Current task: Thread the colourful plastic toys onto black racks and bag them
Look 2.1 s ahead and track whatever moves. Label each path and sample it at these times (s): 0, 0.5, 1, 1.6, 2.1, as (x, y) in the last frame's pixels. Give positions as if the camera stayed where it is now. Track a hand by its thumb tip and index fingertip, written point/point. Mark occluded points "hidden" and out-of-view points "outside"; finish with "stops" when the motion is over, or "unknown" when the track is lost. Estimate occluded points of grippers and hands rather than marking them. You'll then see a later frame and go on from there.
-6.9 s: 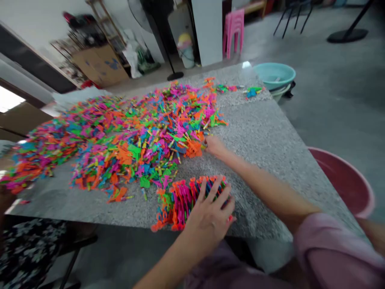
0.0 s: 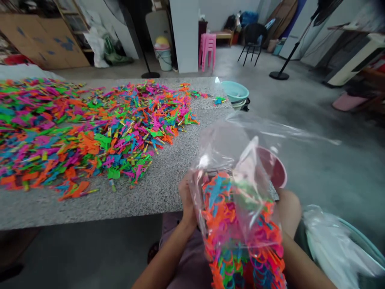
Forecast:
black rack filled with colourful toys: hidden hidden (231, 226) (240, 224) (248, 232)
clear plastic bag: hidden hidden (221, 198) (233, 205) (239, 211)

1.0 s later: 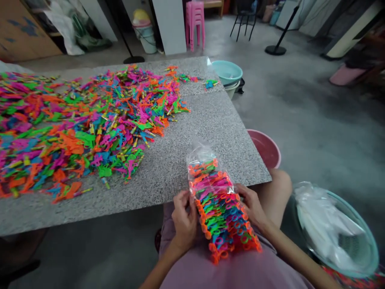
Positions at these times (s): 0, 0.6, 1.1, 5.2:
black rack filled with colourful toys: (223, 213) (231, 210) (238, 217) hidden
clear plastic bag: (214, 186) (225, 191) (231, 197) hidden
left hand: (192, 199)/(189, 193) (207, 216)/(210, 223) (212, 228)/(217, 229) (230, 162)/(230, 149)
right hand: (233, 194)/(229, 198) (253, 205)/(246, 203) (265, 217)/(255, 209) (267, 122)/(261, 127)

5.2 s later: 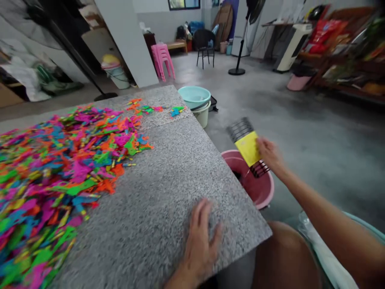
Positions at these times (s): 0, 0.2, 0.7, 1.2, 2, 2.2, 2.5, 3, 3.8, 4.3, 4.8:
black rack with yellow label: (248, 148) (191, 225) (182, 215) (176, 234) (176, 234) (175, 239) (170, 244) (173, 238) (182, 227) (189, 220) (170, 252)
pink and green plastic toy: hidden hidden hidden hidden hidden hidden hidden hidden (155, 243) (154, 260) (146, 280)
left hand: (212, 226)/(206, 205) (182, 233)/(174, 212) (178, 234)/(174, 213) (119, 237)/(111, 225) (124, 251)/(105, 231) (138, 277)/(120, 248) outside/(173, 269) outside/(177, 262) outside/(192, 253) (209, 287)/(202, 255) outside
right hand: (246, 148)/(242, 153) (188, 203)/(189, 201) (212, 205)/(215, 184) (222, 162)/(237, 145) (138, 199)/(134, 183) (173, 218)/(171, 198) (140, 209)/(129, 209) (142, 202)/(135, 199) (160, 265)/(164, 259) (154, 276)/(156, 270) (137, 229)/(136, 225)

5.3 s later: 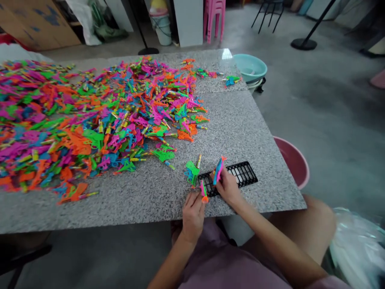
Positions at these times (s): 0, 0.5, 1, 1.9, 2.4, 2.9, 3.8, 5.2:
black rack with yellow label: (229, 179) (229, 180) (231, 180) (227, 196) (232, 193) (236, 187) (232, 184) (218, 180)
pink and green plastic toy: (203, 191) (203, 195) (204, 196) (196, 200) hidden hidden hidden hidden
blue and pink plastic toy: (218, 170) (211, 156) (206, 177) (197, 185) (201, 179) (202, 180) (202, 181) (186, 185)
green and blue plastic toy: (192, 171) (192, 171) (192, 171) (192, 171) (184, 161) (225, 179) (210, 198) hidden
green plastic toy: (164, 155) (164, 155) (164, 155) (164, 155) (164, 155) (164, 155) (164, 155) (215, 171)
left hand: (202, 200)/(207, 195) (203, 202)/(208, 201) (203, 203)/(209, 199) (190, 195)/(196, 187) (204, 185)/(207, 183) (209, 186)/(210, 184) (210, 187)/(212, 174) (195, 188)/(189, 170)
right hand: (214, 177)/(214, 175) (205, 166)/(204, 165) (204, 180)/(199, 178) (189, 161)/(179, 160) (192, 153)/(190, 155) (216, 195)/(215, 192) (213, 200)/(209, 198) (204, 175)/(203, 169)

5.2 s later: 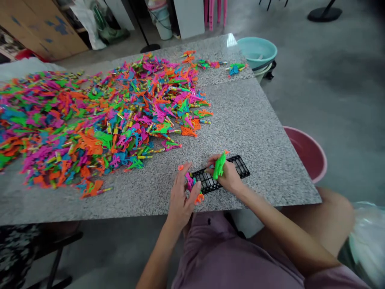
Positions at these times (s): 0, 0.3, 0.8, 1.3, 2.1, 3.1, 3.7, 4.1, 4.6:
black rack with yellow label: (220, 175) (222, 174) (215, 175) (208, 180) (216, 182) (217, 176) (212, 173) (208, 174) (214, 174)
green plastic toy: (220, 165) (198, 172) (192, 174) (186, 177) hidden hidden hidden hidden hidden
magenta and green plastic toy: (171, 145) (171, 145) (171, 145) (171, 145) (204, 146) (211, 180) (202, 187) hidden hidden
pink and green plastic toy: hidden hidden hidden hidden hidden hidden hidden (192, 128) (207, 154)
left hand: (198, 183)/(191, 165) (199, 183)/(191, 164) (196, 184)/(185, 163) (194, 186)/(197, 173) (196, 179)/(194, 168) (197, 181)/(190, 164) (203, 202)/(203, 178) (197, 203)/(205, 189) (193, 201)/(204, 189)
right hand: (208, 170)/(207, 165) (199, 175)/(193, 167) (195, 176)/(189, 172) (188, 158)/(176, 154) (208, 148)/(212, 141) (204, 191)/(205, 190) (208, 181)/(201, 179) (193, 136)/(196, 132) (192, 145)/(191, 149)

